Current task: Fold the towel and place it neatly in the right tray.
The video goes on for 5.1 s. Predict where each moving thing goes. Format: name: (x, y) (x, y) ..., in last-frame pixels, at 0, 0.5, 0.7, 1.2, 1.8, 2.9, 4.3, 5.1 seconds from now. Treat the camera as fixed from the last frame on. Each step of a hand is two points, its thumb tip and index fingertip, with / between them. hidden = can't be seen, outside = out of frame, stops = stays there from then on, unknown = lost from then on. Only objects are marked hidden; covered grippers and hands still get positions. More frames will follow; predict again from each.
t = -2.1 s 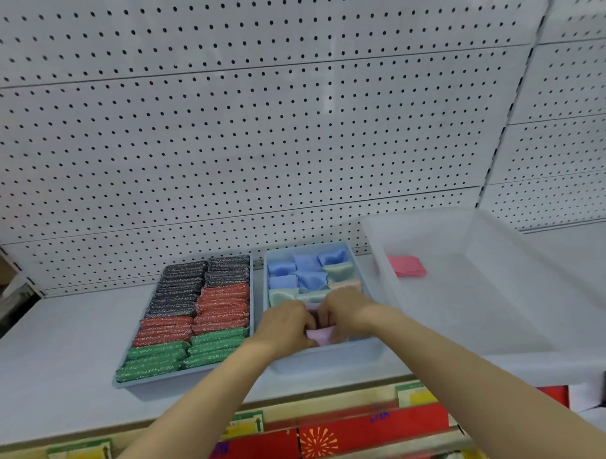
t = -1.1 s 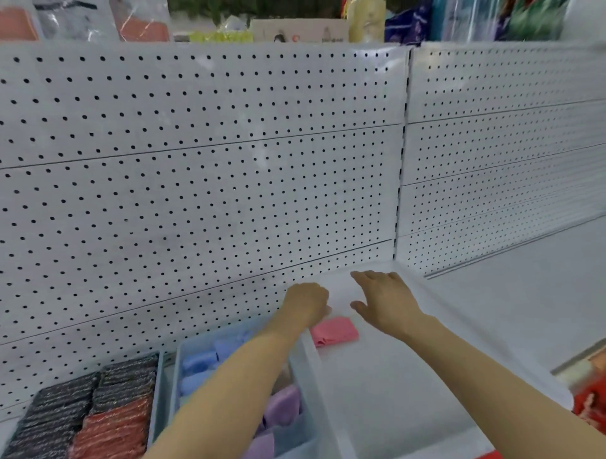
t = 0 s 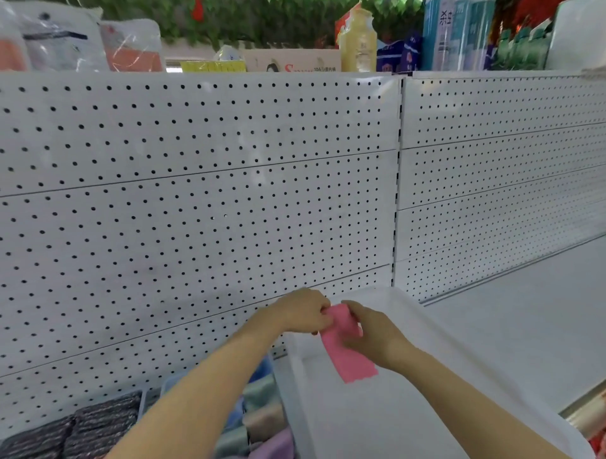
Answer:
pink towel: (347, 344) (283, 342) (267, 365) (251, 424) outside outside stops
left hand: (326, 319)/(317, 326) (276, 318)/(264, 296) (261, 368)/(260, 331) (260, 429)/(242, 414) outside/(258, 454) outside outside (214, 421)/(212, 398)
right hand: (340, 331)/(339, 305) (284, 331)/(289, 322) (268, 348)/(279, 320) (258, 444)/(251, 412) outside/(272, 452) outside outside/(262, 453) (252, 394)/(248, 382)

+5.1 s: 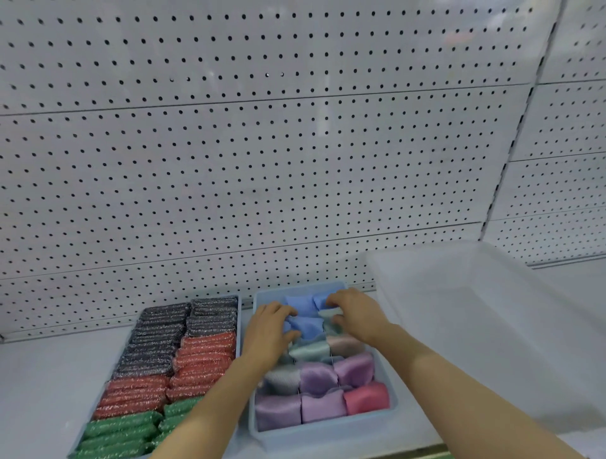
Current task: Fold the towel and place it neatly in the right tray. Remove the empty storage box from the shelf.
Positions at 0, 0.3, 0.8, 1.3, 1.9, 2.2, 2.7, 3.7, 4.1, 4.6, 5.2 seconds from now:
white plastic storage box: (488, 341) (488, 341) (488, 341) (488, 341) (488, 341) (488, 341) (488, 341) (488, 341) (481, 340) (480, 328) outside
left hand: (299, 329)/(297, 311) (292, 330)/(293, 309) (300, 306)/(293, 285) (294, 302)/(289, 284) (218, 376)/(213, 341) (198, 402)/(189, 363) (217, 391)/(198, 351) (451, 355)/(403, 317) (430, 367)/(406, 321) (398, 451)/(348, 374) unknown
right hand: (334, 315)/(329, 305) (330, 312)/(325, 304) (324, 310)/(318, 288) (323, 309)/(327, 287) (289, 383)/(301, 369) (291, 388)/(300, 380) (304, 387)/(320, 362) outside outside outside outside/(310, 399)

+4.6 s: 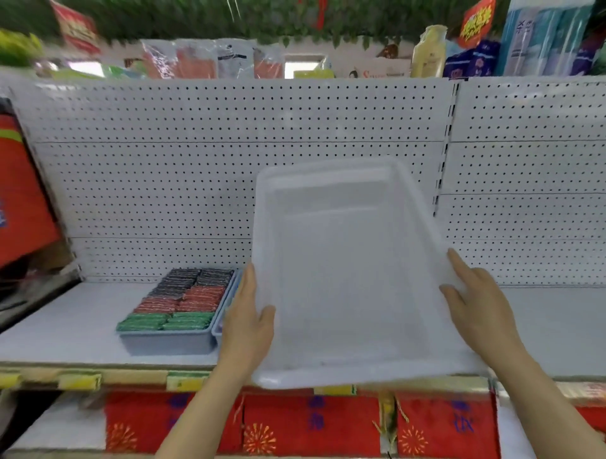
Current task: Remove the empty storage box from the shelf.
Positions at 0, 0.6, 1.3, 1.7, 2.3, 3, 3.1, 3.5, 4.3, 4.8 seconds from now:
white plastic storage box: (350, 274) (125, 314) outside outside outside outside outside outside outside hidden
left hand: (270, 302)/(250, 260) outside outside outside unknown
right hand: (446, 285)/(453, 248) (227, 305)/(232, 268) outside outside outside outside outside outside outside outside

